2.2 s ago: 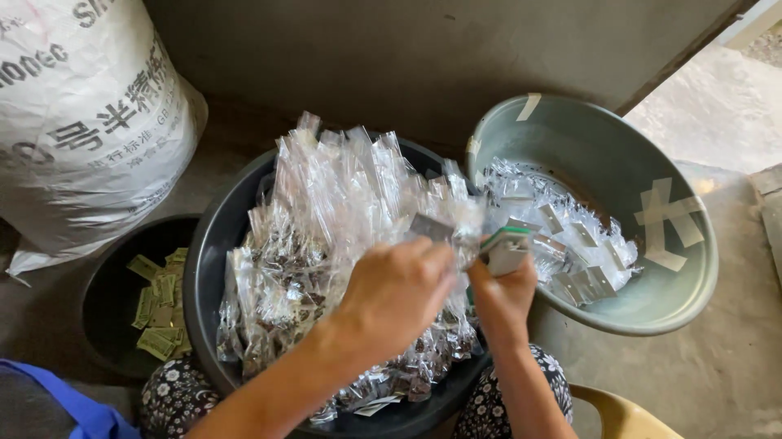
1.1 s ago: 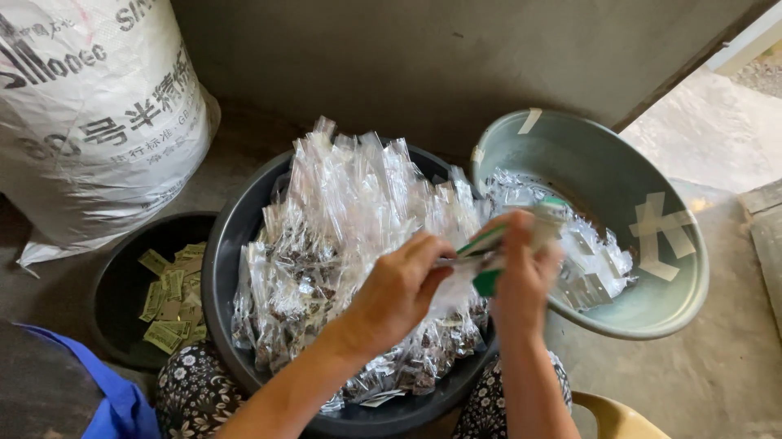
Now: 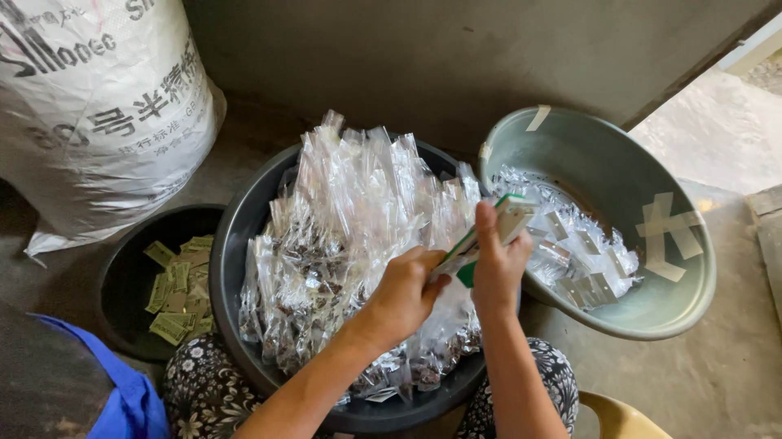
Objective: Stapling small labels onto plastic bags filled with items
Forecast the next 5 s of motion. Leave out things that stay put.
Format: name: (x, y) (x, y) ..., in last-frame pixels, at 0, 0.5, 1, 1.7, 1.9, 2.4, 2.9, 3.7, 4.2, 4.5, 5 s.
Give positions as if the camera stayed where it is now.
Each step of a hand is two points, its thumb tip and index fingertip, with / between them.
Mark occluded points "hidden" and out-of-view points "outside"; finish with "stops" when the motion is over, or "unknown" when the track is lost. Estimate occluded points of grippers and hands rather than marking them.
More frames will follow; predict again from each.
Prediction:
green and white stapler: (486, 238) (489, 250) (506, 247) (475, 252) (475, 254) (532, 253) (511, 274) (494, 274) (491, 278) (490, 286) (490, 276)
bunch of clear bags with label: (445, 293) (456, 304) (453, 283) (448, 312) (450, 316) (436, 282) (439, 262) (442, 257) (436, 258) (428, 246) (447, 264)
left hand: (452, 284)/(453, 266) (463, 291)/(459, 279) (442, 274)/(439, 270) (472, 305)/(459, 274) (475, 315)/(460, 275) (436, 273)/(442, 270) (453, 290)/(411, 228) (460, 295)/(430, 220) (441, 279)/(422, 214) (430, 266)/(408, 207) (424, 247)/(396, 189)
right hand: (481, 206)/(477, 231) (483, 212)/(481, 237) (521, 214)/(507, 235) (468, 220)/(468, 246) (471, 225)/(471, 250) (542, 226)/(510, 240) (459, 271)/(471, 266) (460, 278)/(471, 270) (450, 280)/(468, 275) (444, 281)/(463, 283) (453, 280)/(468, 273)

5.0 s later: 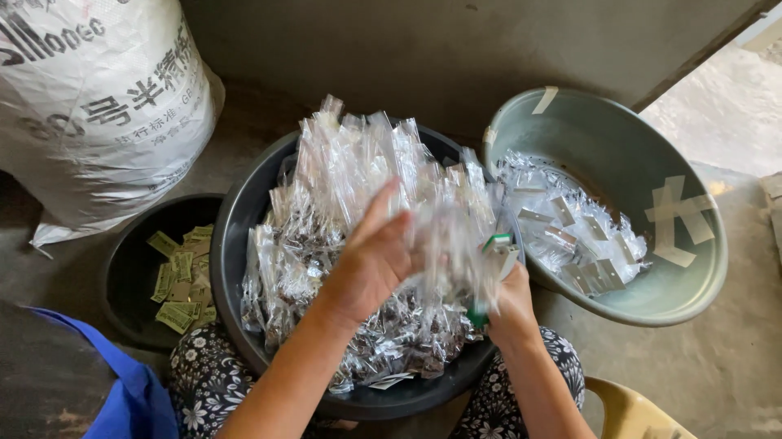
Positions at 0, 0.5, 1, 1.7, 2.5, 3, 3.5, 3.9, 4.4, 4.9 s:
green and white stapler: (496, 266) (506, 275) (699, 139) (654, 194) (605, 254) (505, 275) (521, 265) (502, 269) (491, 280) (543, 267)
bunch of clear bags with label: (452, 254) (456, 271) (602, 179) (592, 239) (580, 226) stops
green paper label: hidden hidden hidden hidden hidden hidden (401, 298) (412, 289) (452, 284) (489, 257)
green paper label: hidden hidden hidden hidden hidden hidden (385, 313) (408, 301) (430, 295) (430, 295)
left hand: (428, 238)/(398, 177) (456, 285)/(470, 256) (428, 277)/(427, 255) (414, 293)/(407, 263) (404, 323)/(415, 319) (380, 385)/(390, 390) (386, 301)/(391, 295) (409, 314)/(397, 287) (430, 304)/(433, 301) (401, 235)/(402, 239)
right hand: (458, 270)/(474, 263) (486, 281)/(492, 265) (667, 154)/(685, 140) (590, 261)/(587, 257) (614, 234)/(615, 227) (475, 273)/(482, 265) (489, 265)/(498, 258) (471, 278)/(487, 268) (465, 302)/(476, 278) (508, 270)/(519, 266)

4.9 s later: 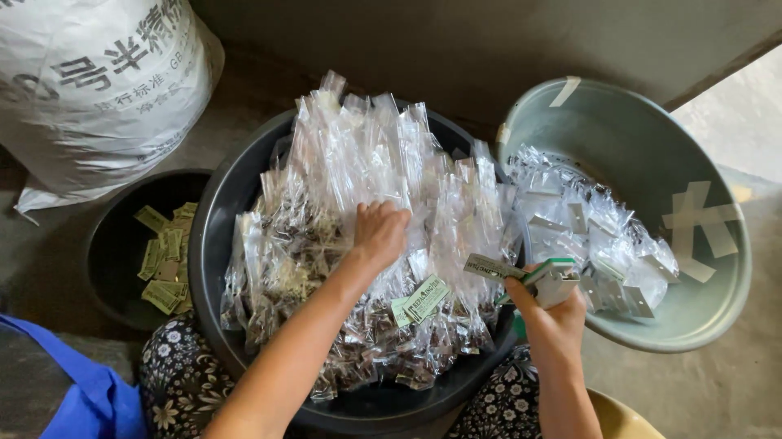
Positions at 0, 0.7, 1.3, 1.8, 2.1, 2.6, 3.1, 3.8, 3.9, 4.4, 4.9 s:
green and white stapler: (549, 283) (496, 279) (500, 305) (532, 305) (522, 334) (531, 324) (523, 320) (534, 306) (513, 296) (507, 272) (583, 283)
green paper label: (491, 267) (456, 256) (438, 287) (445, 266) (441, 278) (434, 298) (461, 318) (424, 299) (433, 306) (415, 293) (521, 246)
bunch of clear filled bags: (393, 213) (449, 234) (444, 259) (489, 257) (454, 313) (445, 326) (427, 360) (429, 343) (432, 343) (420, 324) (477, 263)
left hand: (398, 232)/(399, 236) (426, 254)/(415, 260) (438, 246)/(418, 259) (447, 295)/(418, 259) (472, 333)/(483, 286) (464, 333)/(470, 251) (444, 337)/(467, 318) (431, 312)/(421, 313) (439, 313)/(430, 317) (429, 312)/(414, 302) (394, 231)/(388, 239)
right hand: (510, 282)/(523, 279) (459, 267)/(477, 264) (458, 301)/(473, 289) (475, 292)/(500, 286) (468, 323)/(491, 309) (474, 318)/(500, 300) (484, 319)/(497, 298) (507, 285)/(516, 272) (512, 274)/(506, 269) (474, 261)/(473, 261) (545, 266)/(566, 266)

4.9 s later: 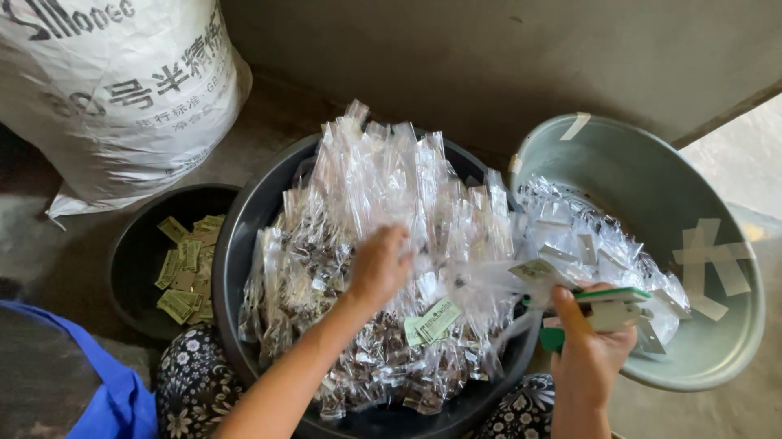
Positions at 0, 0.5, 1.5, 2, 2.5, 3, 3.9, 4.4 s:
green and white stapler: (596, 311) (556, 298) (550, 326) (490, 293) (530, 304) (574, 312) (500, 289) (532, 309)
green paper label: (535, 272) (492, 273) (467, 305) (474, 292) (478, 283) (515, 270) (454, 266) (437, 272)
bunch of clear filled bags: (491, 287) (482, 294) (447, 344) (447, 348) (454, 313) (482, 284) (467, 241) (435, 310)
left hand: (409, 252)/(403, 259) (402, 216)/(401, 222) (443, 330)/(453, 314) (451, 336)/(451, 329) (445, 279)/(454, 270) (380, 233)/(375, 252) (437, 263)/(428, 252) (458, 298)/(440, 254)
right hand: (559, 292)/(579, 293) (511, 291)/(537, 278) (498, 323)/(512, 302) (485, 263)/(491, 293) (495, 308)/(506, 303) (538, 297)/(557, 295) (452, 268)/(476, 273) (474, 289)/(504, 283)

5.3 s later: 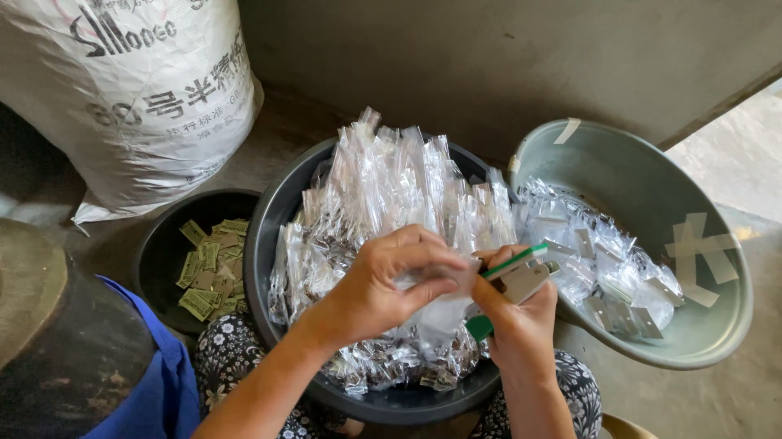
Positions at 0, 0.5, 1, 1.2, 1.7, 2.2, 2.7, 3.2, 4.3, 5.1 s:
green and white stapler: (513, 280) (514, 273) (537, 256) (496, 243) (486, 240) (493, 247) (533, 252) (489, 281) (546, 274) hidden
green paper label: (455, 263) (445, 255) (447, 264) (441, 280) (434, 281) (441, 279) (439, 258) (449, 247) (495, 280) (629, 276)
bunch of clear filled bags: (442, 305) (434, 301) (444, 298) (448, 310) (451, 308) (451, 309) (435, 299) (447, 273) (484, 309) (645, 248)
left hand: (458, 293)/(464, 262) (452, 280)/(464, 267) (458, 276)/(453, 267) (469, 280)/(461, 272) (460, 287)/(450, 281) (459, 290)/(452, 282) (434, 276)/(420, 263) (467, 301)/(435, 241) (482, 324)/(495, 306) (388, 326)/(397, 307)
right hand: (470, 278)/(493, 268) (466, 273)/(493, 263) (528, 227)/(518, 238) (488, 204)/(484, 235) (478, 210)/(476, 237) (488, 218)/(486, 245) (518, 230)/(504, 239) (459, 277)/(472, 267) (521, 290)/(530, 273) (643, 284)/(639, 284)

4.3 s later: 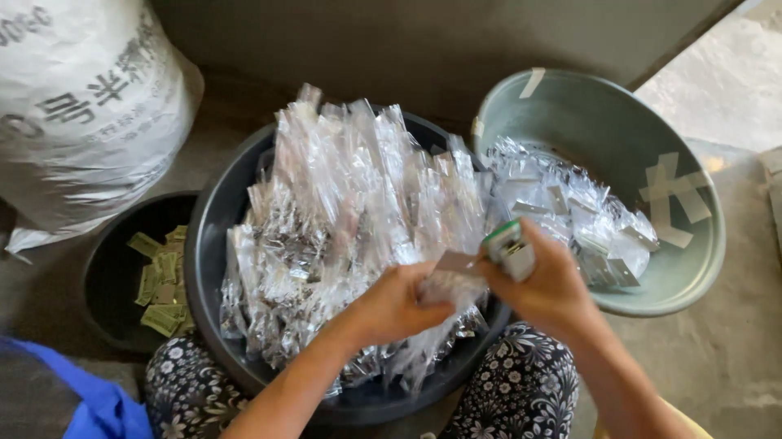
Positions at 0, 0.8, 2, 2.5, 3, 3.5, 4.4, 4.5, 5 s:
green and white stapler: (510, 250) hidden (506, 241) (502, 241) (440, 219) (448, 266) (470, 265) stops
green paper label: (457, 263) (604, 230) hidden hidden hidden hidden hidden hidden hidden
bunch of clear filled bags: (445, 299) (617, 199) (586, 232) stops
green paper label: hidden (414, 295) (488, 222) (451, 236) (402, 217) (389, 275) (393, 265) (387, 278) (415, 271)
clear filled plastic bag: hidden hidden hidden (340, 226) (350, 218) (352, 255) (361, 319) (383, 312) (372, 330)
left hand: (445, 313)/(459, 290) (357, 320)/(364, 299) (374, 223)/(371, 224) (342, 218)/(340, 217) (367, 260)/(383, 257) (352, 233)/(356, 222) (390, 309)/(393, 260) (388, 332)/(392, 264) (393, 319)/(399, 297)
right hand: (485, 269)/(493, 251) (618, 236)/(613, 236) (466, 240)/(490, 227) (457, 248)/(477, 239) (401, 225)/(410, 215) (405, 279)/(412, 264) (423, 278)/(440, 250) (424, 282)/(440, 254) (435, 275)/(451, 252)

